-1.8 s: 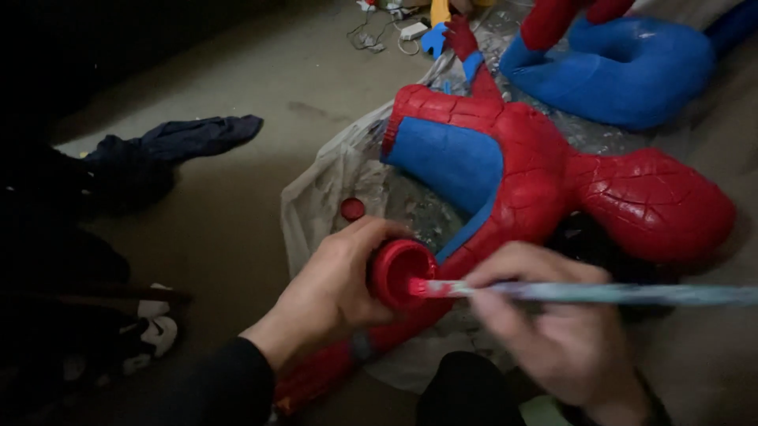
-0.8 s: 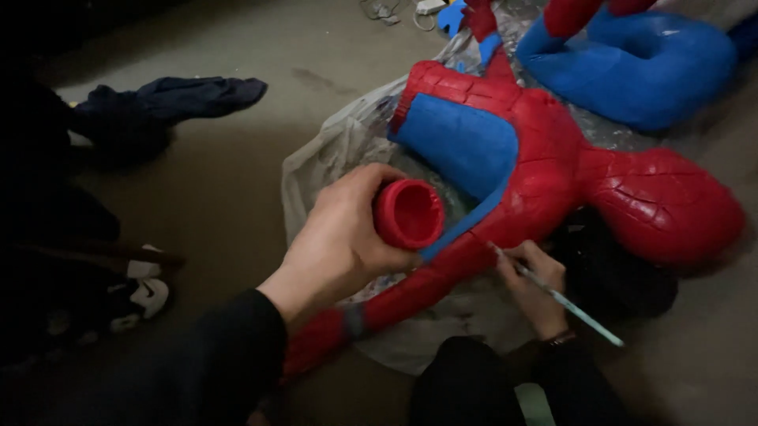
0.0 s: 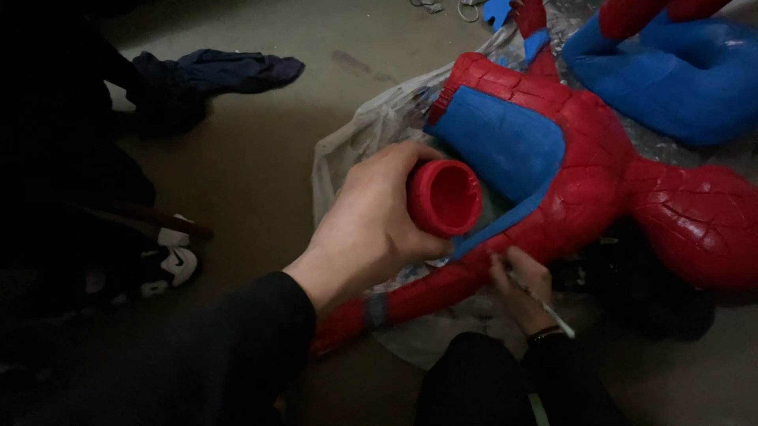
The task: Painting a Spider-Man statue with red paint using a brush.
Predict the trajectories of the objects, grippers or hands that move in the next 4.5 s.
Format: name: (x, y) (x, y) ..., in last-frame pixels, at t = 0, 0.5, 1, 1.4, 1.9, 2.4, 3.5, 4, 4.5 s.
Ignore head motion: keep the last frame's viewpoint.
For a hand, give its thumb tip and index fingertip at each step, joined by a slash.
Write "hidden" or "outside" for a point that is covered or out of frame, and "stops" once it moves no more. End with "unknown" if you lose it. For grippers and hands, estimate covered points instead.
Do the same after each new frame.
long pale blue paintbrush: (533, 296) (514, 300) (520, 309) (531, 313) (544, 298) (549, 307) (571, 310) (577, 288) (571, 276)
left hand: (450, 246)/(438, 163) (453, 241)/(440, 160) (453, 246)/(443, 158) (453, 244)/(443, 160) (455, 246)/(442, 160) (457, 245)/(447, 159) (457, 252)/(445, 164) (459, 254)/(448, 163) (467, 251)/(456, 163)
right hand: (492, 262)/(502, 266) (489, 262)/(486, 276) (486, 279)/(494, 276) (493, 282)/(504, 288) (508, 278)/(516, 273) (513, 273)/(521, 280) (532, 278)/(543, 283) (550, 254)/(558, 260) (550, 242)/(559, 249)

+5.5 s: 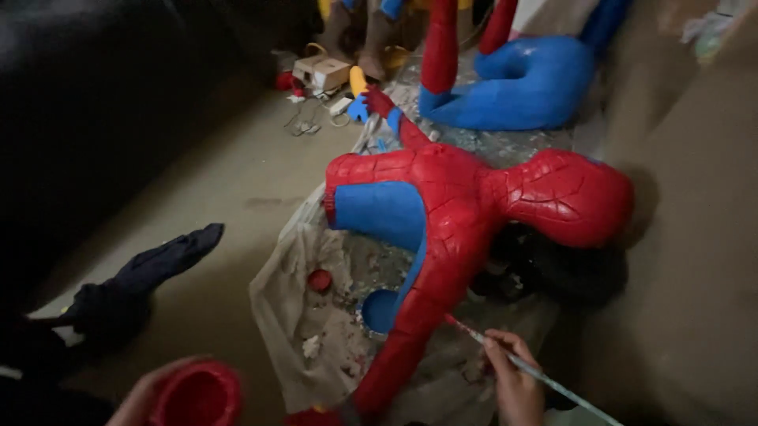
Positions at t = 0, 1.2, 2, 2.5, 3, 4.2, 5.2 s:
red paint jar: hidden (357, 386) (336, 288) (263, 284) (251, 288) (242, 288) (245, 287)
long pale blue paintbrush: (533, 372) (454, 391) outside (423, 404) (397, 388) (410, 385) (431, 384)
right hand: (495, 338)/(492, 336) (367, 377)/(366, 382) (437, 400)/(436, 401) (395, 365)/(402, 365) (381, 357)/(387, 350) (393, 378)/(403, 359) (396, 378)/(401, 369)

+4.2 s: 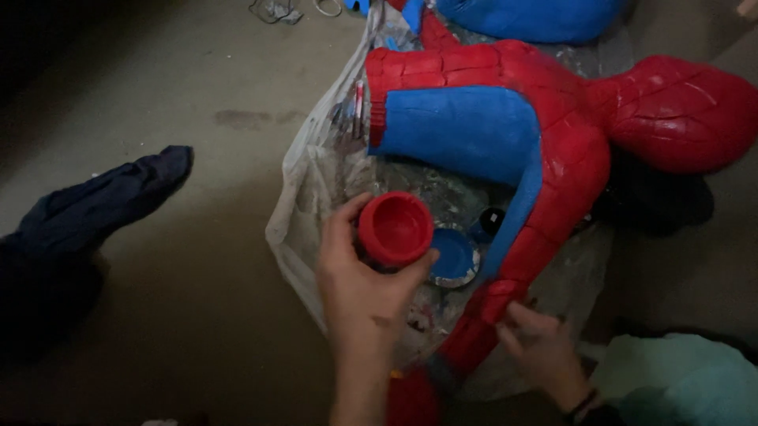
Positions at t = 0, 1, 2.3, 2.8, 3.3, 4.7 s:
red paint jar: (396, 228) (401, 226) (409, 232) (405, 236) (400, 228) (428, 223)
long pale blue paintbrush: (540, 333) (556, 328) (605, 337) (611, 332) (584, 329) (589, 305)
left hand: (433, 255)/(369, 196) (441, 254)/(374, 196) (451, 260)/(397, 205) (440, 261)/(394, 203) (434, 253)/(383, 199) (464, 252)/(411, 194)
right hand: (513, 325)/(521, 303) (503, 323)/(504, 312) (563, 293)/(557, 303) (580, 284)/(575, 297) (589, 272)/(585, 280) (530, 300)/(541, 305)

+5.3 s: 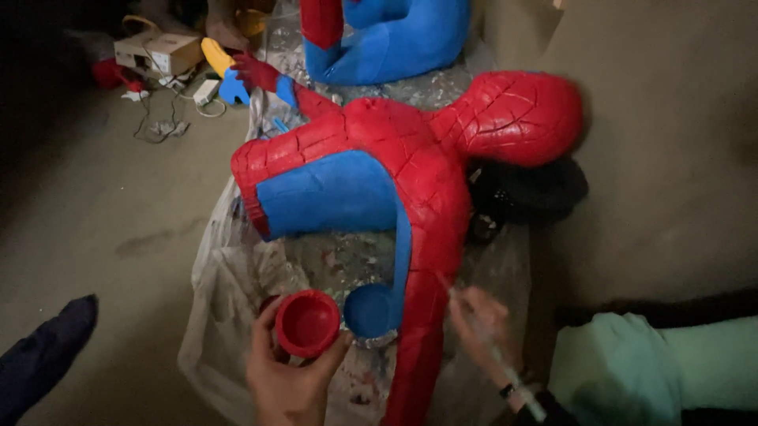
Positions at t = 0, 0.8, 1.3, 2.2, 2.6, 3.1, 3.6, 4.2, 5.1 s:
red paint jar: (307, 323) (304, 328) (304, 324) (312, 323) (362, 352) (372, 365) (326, 340) (319, 342) (351, 365)
long pale blue paintbrush: (490, 346) (515, 318) (496, 294) (518, 388) (562, 371) (542, 356) (521, 413) (518, 418) (528, 421)
left hand: (347, 334)/(287, 295) (345, 339)/(283, 298) (345, 338)/(283, 296) (348, 344)/(290, 299) (382, 378)/(347, 310) (387, 392)/(363, 320) (358, 364)/(314, 310) (351, 369)/(301, 309) (369, 391)/(338, 324)
right hand: (464, 299)/(468, 309) (466, 288)/(469, 298) (474, 276)/(480, 284) (459, 368)/(457, 360) (489, 356)/(483, 345) (402, 379)/(408, 364) (491, 386)/(497, 386) (468, 378)/(473, 379) (468, 382)/(476, 389)

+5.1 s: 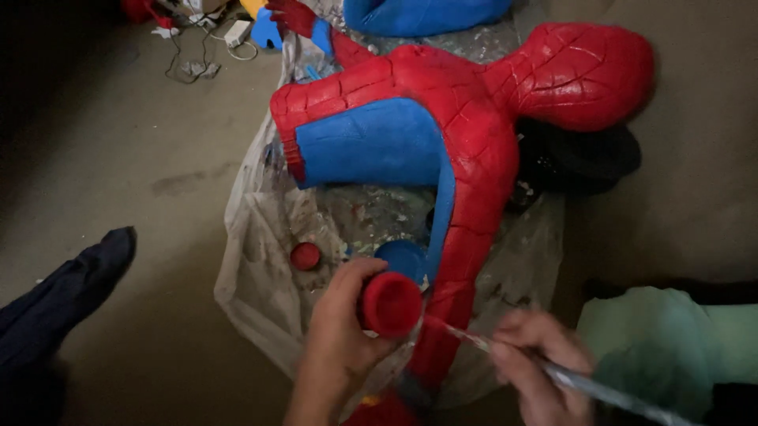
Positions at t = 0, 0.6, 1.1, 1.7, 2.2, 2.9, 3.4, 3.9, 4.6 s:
red paint jar: (391, 304) (394, 299) (379, 286) (386, 288) (386, 285) (385, 321) outside outside outside
long pale blue paintbrush: (568, 377) (576, 332) outside outside outside (641, 301) (600, 335) (563, 318) (564, 351)
left hand: (406, 332)/(381, 263) (410, 333)/(389, 266) (402, 315)/(368, 262) (409, 317)/(371, 258) (417, 316)/(374, 258) (418, 347)/(378, 290) outside/(360, 414) outside outside
right hand: (507, 335)/(514, 342) (472, 314)/(475, 321) (462, 376)/(467, 372) (456, 386)/(463, 389) (477, 383)/(479, 376) (571, 292)/(569, 290) (559, 321)/(560, 322) (523, 306)/(526, 315) (505, 349)/(521, 351)

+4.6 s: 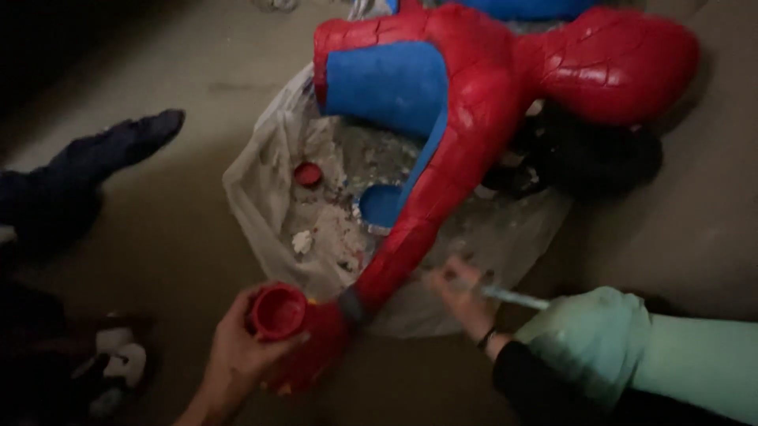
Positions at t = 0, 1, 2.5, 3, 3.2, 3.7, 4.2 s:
red paint jar: (278, 311) (282, 311) (268, 313) (258, 311) (260, 312) (255, 313) (252, 313)
long pale blue paintbrush: (483, 290) (504, 261) (418, 339) (410, 333) (418, 328) (445, 332) (425, 339)
left hand: (303, 336)/(274, 286) (307, 337)/(277, 285) (298, 335)/(263, 285) (288, 331)/(253, 283) (289, 331)/(252, 284) (286, 334)/(247, 287) (282, 334)/(242, 287)
right hand: (431, 272)/(445, 281) (434, 253)/(434, 261) (386, 308)/(379, 305) (373, 306)/(377, 302) (380, 302)/(384, 298) (399, 301)/(400, 289) (388, 317)/(387, 308)

